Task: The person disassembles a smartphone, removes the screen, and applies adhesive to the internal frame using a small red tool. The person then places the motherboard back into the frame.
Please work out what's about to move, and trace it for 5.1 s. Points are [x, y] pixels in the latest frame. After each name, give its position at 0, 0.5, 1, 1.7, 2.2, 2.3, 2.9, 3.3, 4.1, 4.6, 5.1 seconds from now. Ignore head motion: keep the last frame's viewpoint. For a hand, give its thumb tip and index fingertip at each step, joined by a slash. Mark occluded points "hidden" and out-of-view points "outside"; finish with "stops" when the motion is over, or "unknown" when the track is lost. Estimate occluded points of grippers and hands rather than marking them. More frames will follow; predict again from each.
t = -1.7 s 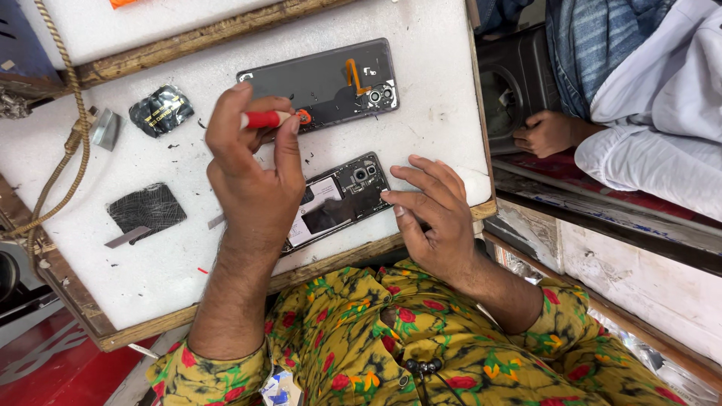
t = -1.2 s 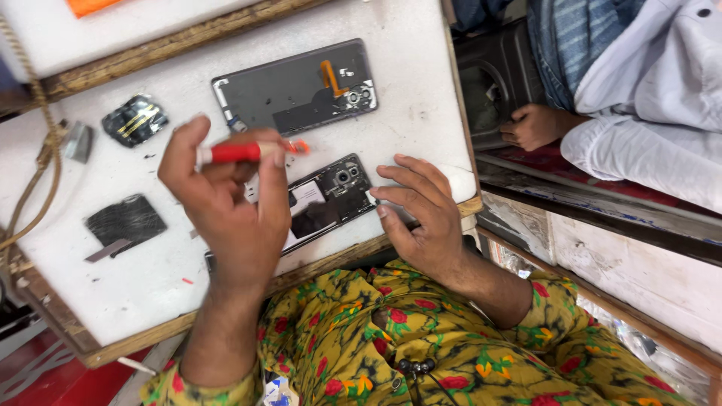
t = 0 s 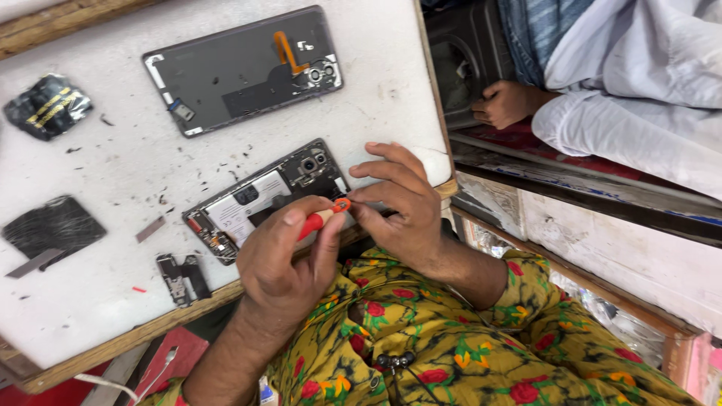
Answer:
small red screwdriver with white cap and orange tip: [315, 222] [326, 219] [275, 235] [295, 232] [299, 232] [304, 242] [327, 248] [325, 235] [332, 232] [326, 229] [228, 181]
left hand: [345, 214]/[299, 213] [345, 216]/[313, 214] [308, 219]/[259, 227] [321, 223]/[289, 232] [325, 222]/[298, 228] [331, 234]/[324, 238] [343, 265]/[359, 255] [351, 260]/[371, 247] [339, 250]/[362, 235] [347, 254]/[367, 243] [263, 171]/[234, 161]
right hand: [354, 205]/[357, 198] [350, 206]/[353, 199] [333, 218]/[331, 194] [334, 213]/[329, 200] [335, 213]/[330, 199] [338, 212]/[329, 198] [338, 215]/[331, 198] [341, 215]/[333, 197] [335, 214]/[333, 196] [340, 214]/[332, 197] [349, 207]/[340, 196]

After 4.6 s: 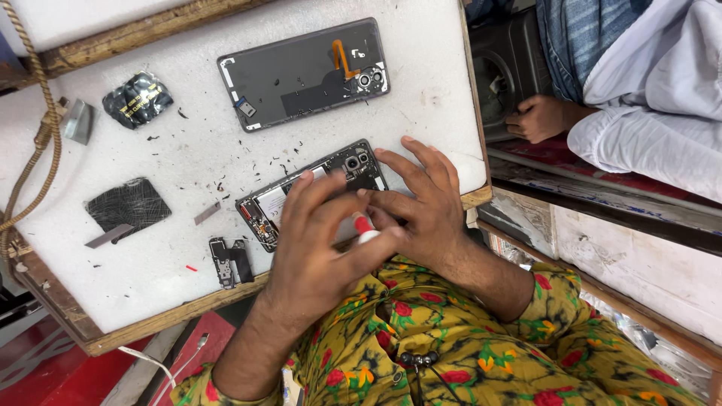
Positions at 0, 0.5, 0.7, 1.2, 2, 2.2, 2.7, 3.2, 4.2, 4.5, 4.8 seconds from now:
small red screwdriver with white cap and orange tip: [362, 223] [280, 172] [244, 114] [249, 145] [282, 185] [285, 185] [283, 184] [274, 171] [276, 167] [279, 171] [320, 184]
left hand: [380, 249]/[402, 238] [309, 166]/[289, 153] [265, 118]/[217, 96] [270, 152]/[208, 134] [304, 188]/[253, 170] [306, 185]/[256, 167] [304, 187]/[254, 170] [294, 172]/[238, 157] [296, 169]/[243, 155] [298, 173]/[249, 160] [344, 188]/[344, 175]
right hand: [371, 214]/[365, 197] [381, 207]/[374, 195] [391, 200]/[381, 192] [383, 204]/[374, 192] [362, 223]/[355, 202] [362, 222]/[356, 201] [365, 223]/[358, 200] stops

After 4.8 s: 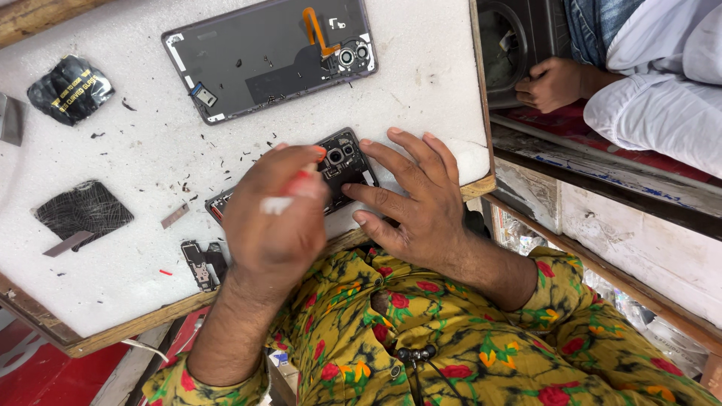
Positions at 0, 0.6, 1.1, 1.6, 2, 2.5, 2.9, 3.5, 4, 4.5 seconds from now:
small red screwdriver with white cap and orange tip: [298, 183] [331, 167] [320, 149] [300, 135] [292, 139] [283, 143] [251, 79] [279, 170] [311, 178] [316, 182]
left hand: [327, 184]/[324, 173] [346, 187]/[376, 165] [331, 169]/[349, 143] [327, 162]/[349, 136] [328, 168]/[347, 142] [293, 146]/[293, 133] [272, 82]/[207, 48] [303, 176]/[237, 135] [331, 186]/[279, 143] [335, 186]/[287, 154]
right hand: [357, 216]/[352, 188] [358, 212]/[355, 182] [358, 211]/[353, 185] [361, 210]/[355, 187] [381, 184]/[377, 162] [374, 188]/[367, 168] [372, 190]/[366, 169] [374, 198]/[365, 172] [376, 186]/[367, 169] [375, 186]/[367, 169]

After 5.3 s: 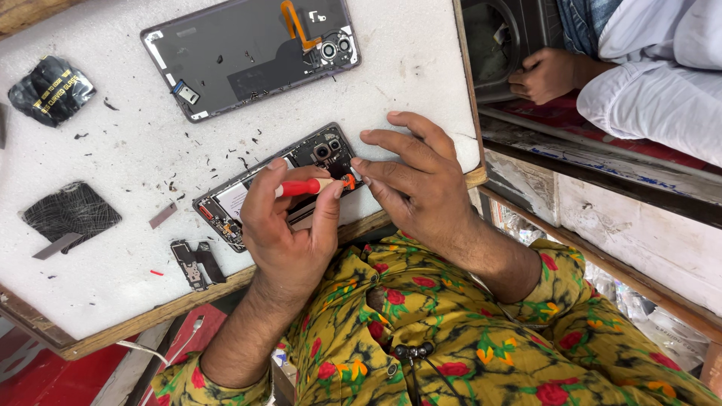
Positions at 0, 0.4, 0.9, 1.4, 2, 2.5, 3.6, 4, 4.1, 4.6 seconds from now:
small red screwdriver with white cap and orange tip: [310, 186] [382, 225] [378, 206] [386, 206] [390, 213] [385, 213] [240, 164] [290, 199] [289, 201] [295, 200]
left hand: [335, 187]/[279, 165] [399, 249]/[418, 250] [392, 235]/[419, 223] [386, 221]/[421, 214] [398, 230]/[436, 221] [388, 233]/[424, 222] [277, 168]/[191, 137] [316, 202]/[255, 179] [316, 200]/[255, 181] [320, 197]/[265, 186]

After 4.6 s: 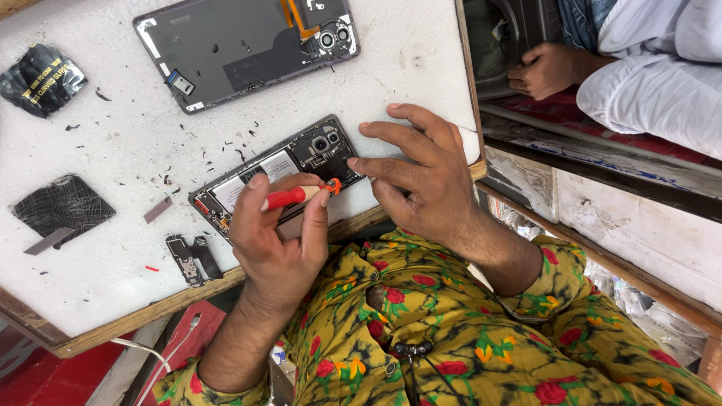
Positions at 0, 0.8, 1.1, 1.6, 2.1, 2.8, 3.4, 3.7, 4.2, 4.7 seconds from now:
small red screwdriver with white cap and orange tip: [296, 195] [361, 226] [366, 215] [369, 209] [371, 210] [363, 216] [224, 86] [204, 87] [210, 121] [186, 82]
left hand: [320, 193]/[265, 180] [384, 249]/[405, 246] [374, 228]/[397, 218] [383, 232]/[410, 221] [391, 243]/[423, 232] [386, 240]/[410, 233] [250, 85]/[179, 61] [236, 87]/[162, 72] [235, 111]/[139, 102] [218, 81]/[125, 67]
right hand: [380, 176]/[354, 165] [378, 181]/[356, 162] [378, 179]/[358, 161] [372, 183]/[363, 163] [371, 181]/[357, 162] [369, 186]/[356, 164] [375, 173]/[355, 166] [374, 171]/[358, 164] stops

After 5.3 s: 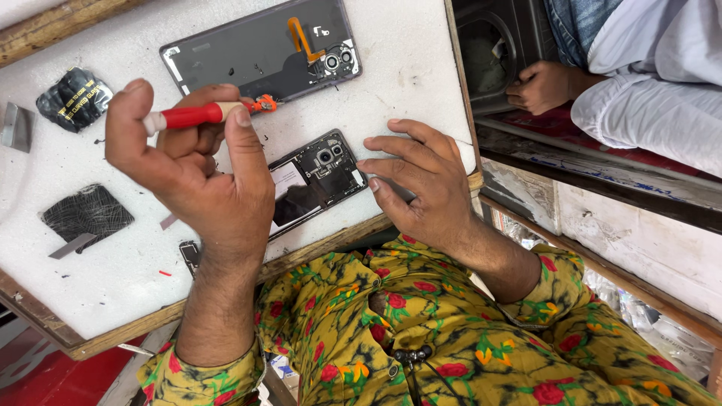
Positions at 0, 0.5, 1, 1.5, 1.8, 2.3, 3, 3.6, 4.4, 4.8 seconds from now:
small red screwdriver with white cap and orange tip: [206, 114] [203, 105] [266, 153] [319, 179] [342, 193] [308, 159] [316, 153] [321, 148] [303, 147] [307, 142]
left hand: [232, 117]/[153, 108] [229, 104]/[147, 97] [291, 153]/[219, 134] [343, 184]/[286, 159] [362, 192]/[321, 178] [335, 155]/[291, 150] [336, 147]/[299, 144] [339, 146]/[303, 137] [326, 142]/[280, 134] [329, 140]/[289, 127]
right hand: [374, 182]/[365, 170] [374, 182]/[365, 170] [373, 183]/[370, 160] [373, 191]/[384, 178] [376, 190]/[387, 181] [367, 197]/[373, 155] [377, 181]/[373, 160] [371, 174]/[366, 134] [364, 158]/[352, 131] [367, 157]/[356, 133]

